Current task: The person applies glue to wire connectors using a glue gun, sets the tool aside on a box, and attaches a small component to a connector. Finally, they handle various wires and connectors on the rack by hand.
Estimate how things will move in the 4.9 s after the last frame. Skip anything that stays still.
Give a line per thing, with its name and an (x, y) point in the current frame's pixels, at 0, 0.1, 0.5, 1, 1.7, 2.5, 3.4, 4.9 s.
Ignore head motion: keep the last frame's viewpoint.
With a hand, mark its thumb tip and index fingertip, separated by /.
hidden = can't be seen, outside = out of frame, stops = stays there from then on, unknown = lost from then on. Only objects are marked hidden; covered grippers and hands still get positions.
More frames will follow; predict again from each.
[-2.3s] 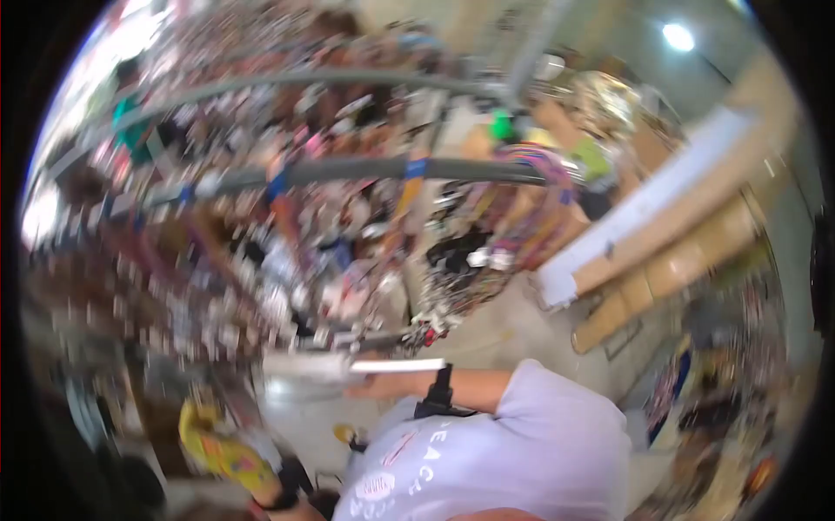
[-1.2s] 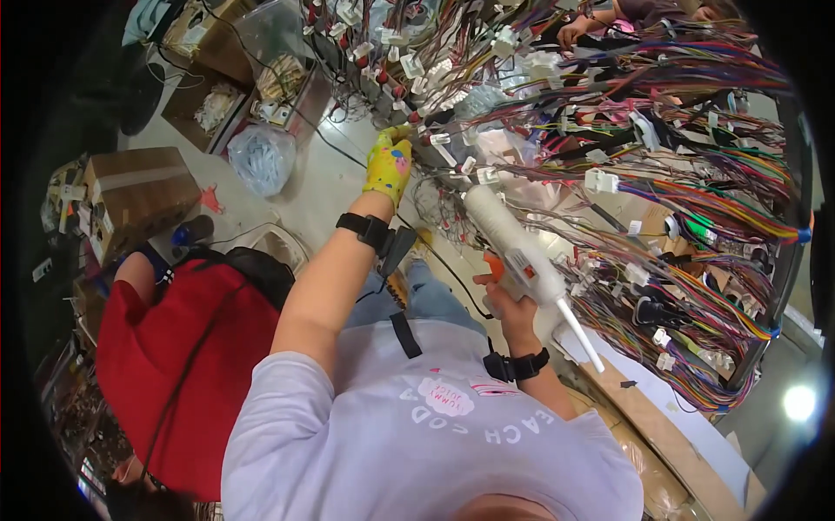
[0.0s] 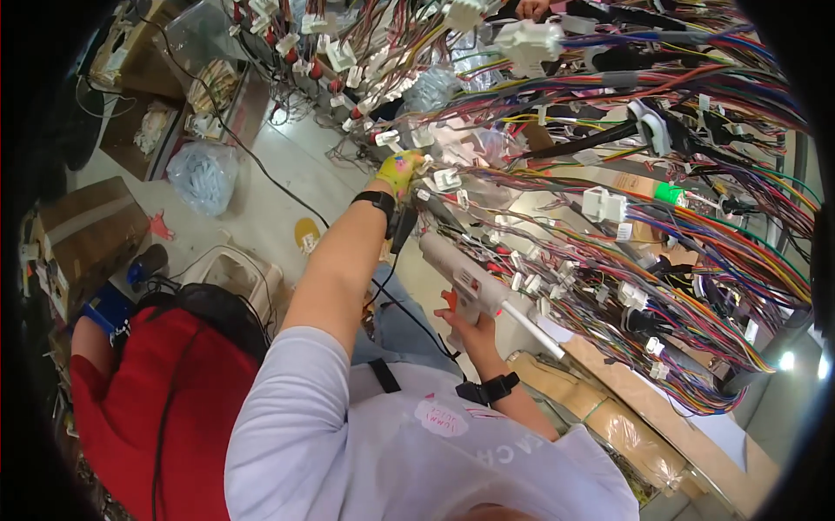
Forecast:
white hot glue gun: (463, 276) (464, 274) (479, 285) (480, 271) (469, 264) stops
white connector with red and black wires: (423, 163) (417, 168) (397, 208) (387, 217) (398, 205) stops
left hand: (420, 160)/(424, 157) (411, 163)/(417, 158) (390, 216)/(397, 197) (394, 224)/(383, 203) (401, 213)/(395, 194) stops
right hand: (448, 318)/(455, 292) (448, 315)/(456, 288) (469, 324)/(468, 294) (464, 322)/(465, 277) (452, 305)/(455, 266) (453, 300)/(454, 269) (456, 298)/(458, 269) (457, 297)/(460, 273)

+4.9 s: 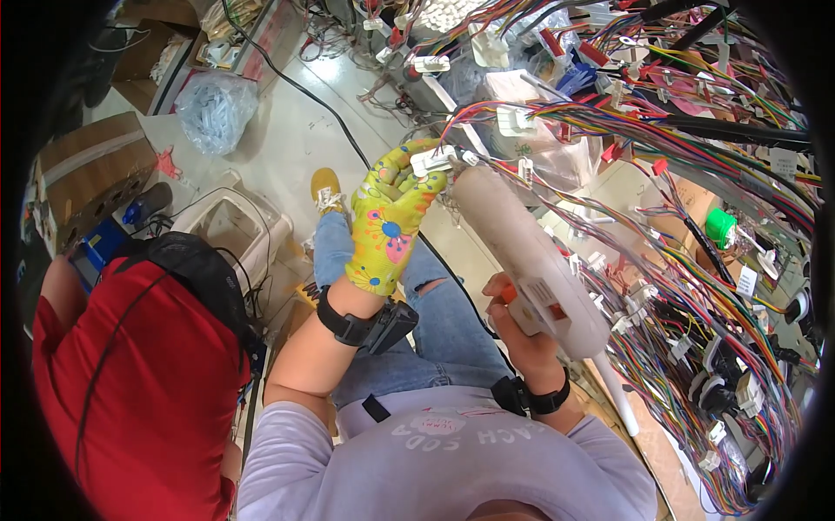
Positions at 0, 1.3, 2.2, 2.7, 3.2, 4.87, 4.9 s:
white connector with red and black wires: (433, 162) (428, 162) (427, 162) (426, 168) (426, 177) stops
left hand: (437, 171)/(431, 144) (433, 175)/(425, 145) (431, 173)/(423, 143) (406, 169)/(418, 150) (415, 167)/(433, 167) (412, 160)/(437, 161) (412, 160)/(438, 162)

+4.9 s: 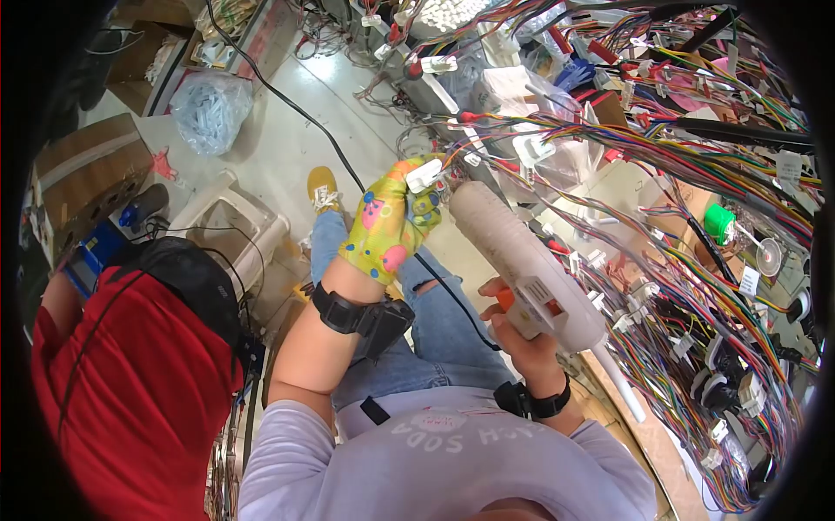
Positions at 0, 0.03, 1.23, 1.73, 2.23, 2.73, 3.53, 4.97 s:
white hot glue gun: (527, 268) (527, 268) (517, 261) (494, 265) (449, 266) (468, 257) (478, 247) (481, 247)
small white connector with thin pale wires: hidden hidden hidden (454, 122) (407, 182) (414, 172) stops
left hand: (410, 158)/(436, 159) (411, 157)/(437, 159) (292, 181)/(290, 165) (448, 129)/(450, 110) (408, 203)/(415, 184) (410, 181)/(418, 163) (413, 174)/(419, 155) (407, 171)/(418, 155)
right hand: (495, 319)/(508, 272) (495, 319)/(508, 271) (481, 310)/(492, 265) (468, 310)/(467, 270) (434, 316)/(438, 268) (435, 303)/(448, 261) (442, 290)/(459, 250) (448, 291)/(463, 251)

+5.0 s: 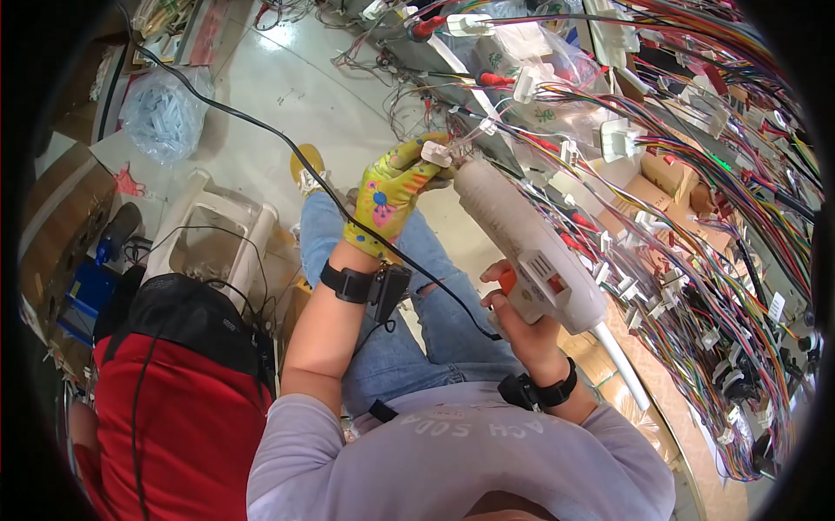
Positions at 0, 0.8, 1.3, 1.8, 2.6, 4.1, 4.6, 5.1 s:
white hot glue gun: (528, 250) (521, 250) (517, 249) (517, 250) (520, 247) (506, 254) (500, 250) (502, 241)
left hand: (431, 161)/(438, 138) (417, 154)/(432, 153) (414, 154)/(427, 161) (410, 152)/(435, 153) (413, 151)/(433, 153) (261, 177)/(257, 169) (496, 240)/(519, 208) (541, 145)/(557, 119)
right hand: (496, 300)/(510, 256) (494, 303)/(506, 259) (492, 301)/(504, 258) (492, 300)/(503, 258) (492, 299)/(505, 258) (484, 316)/(493, 267) (470, 290)/(473, 257) (470, 275)/(473, 250)

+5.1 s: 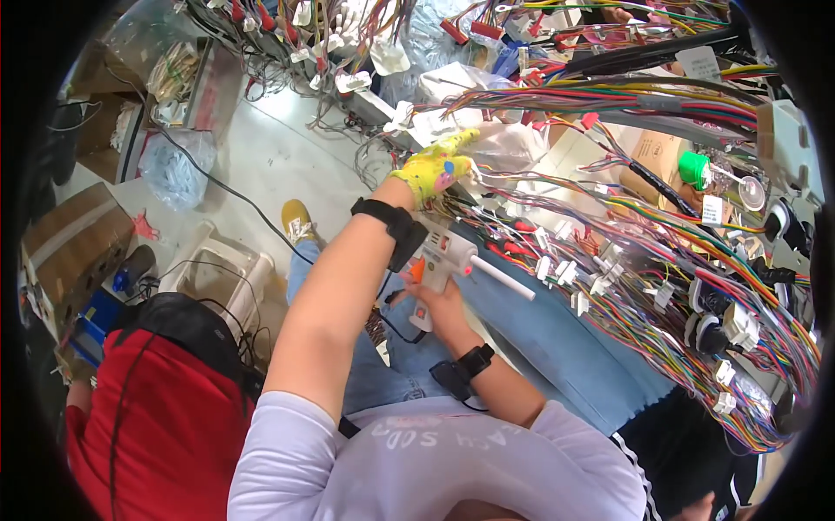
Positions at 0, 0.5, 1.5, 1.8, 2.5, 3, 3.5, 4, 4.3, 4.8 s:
white hot glue gun: (441, 254) (443, 248) (457, 264) (463, 263) (486, 250) (488, 242) (488, 231) (496, 271) (495, 291) (473, 280)
white connector with purple and orange wires: hidden hidden hidden (412, 228) (436, 257) (439, 228) (418, 223) (394, 217) (391, 208) (365, 190)
left hand: (458, 163)/(472, 138) (460, 171)/(457, 160) (389, 201)/(378, 159) (406, 240)/(411, 222) (437, 275)/(435, 259) (432, 245)/(435, 220) (413, 235)/(410, 210) (405, 227)/(395, 208) (392, 224)/(390, 197) (368, 203)/(365, 170)
right hand: (414, 286)/(418, 266) (422, 287)/(425, 260) (427, 301)/(439, 271) (433, 300)/(440, 269) (446, 283)/(456, 252) (451, 269)/(461, 244) (453, 255)/(465, 229) (469, 322)/(476, 283) (467, 348)/(476, 295) (445, 342)/(444, 291)

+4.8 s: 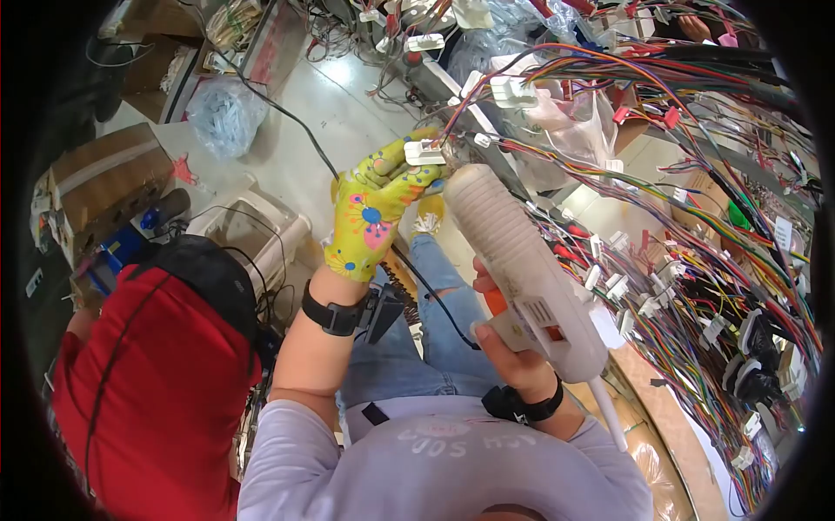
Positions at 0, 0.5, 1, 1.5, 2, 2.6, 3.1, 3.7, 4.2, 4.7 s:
white connector with purple and orange wires: (425, 152) (434, 154) stops
right hand: (481, 335)/(492, 279) (486, 336)/(493, 291) (488, 327)/(493, 283) (494, 326)/(494, 290) (494, 326)/(498, 288) (496, 325)/(500, 287) (501, 320)/(503, 285) (505, 320)/(510, 284) (500, 325)/(499, 286) (508, 322)/(510, 286)

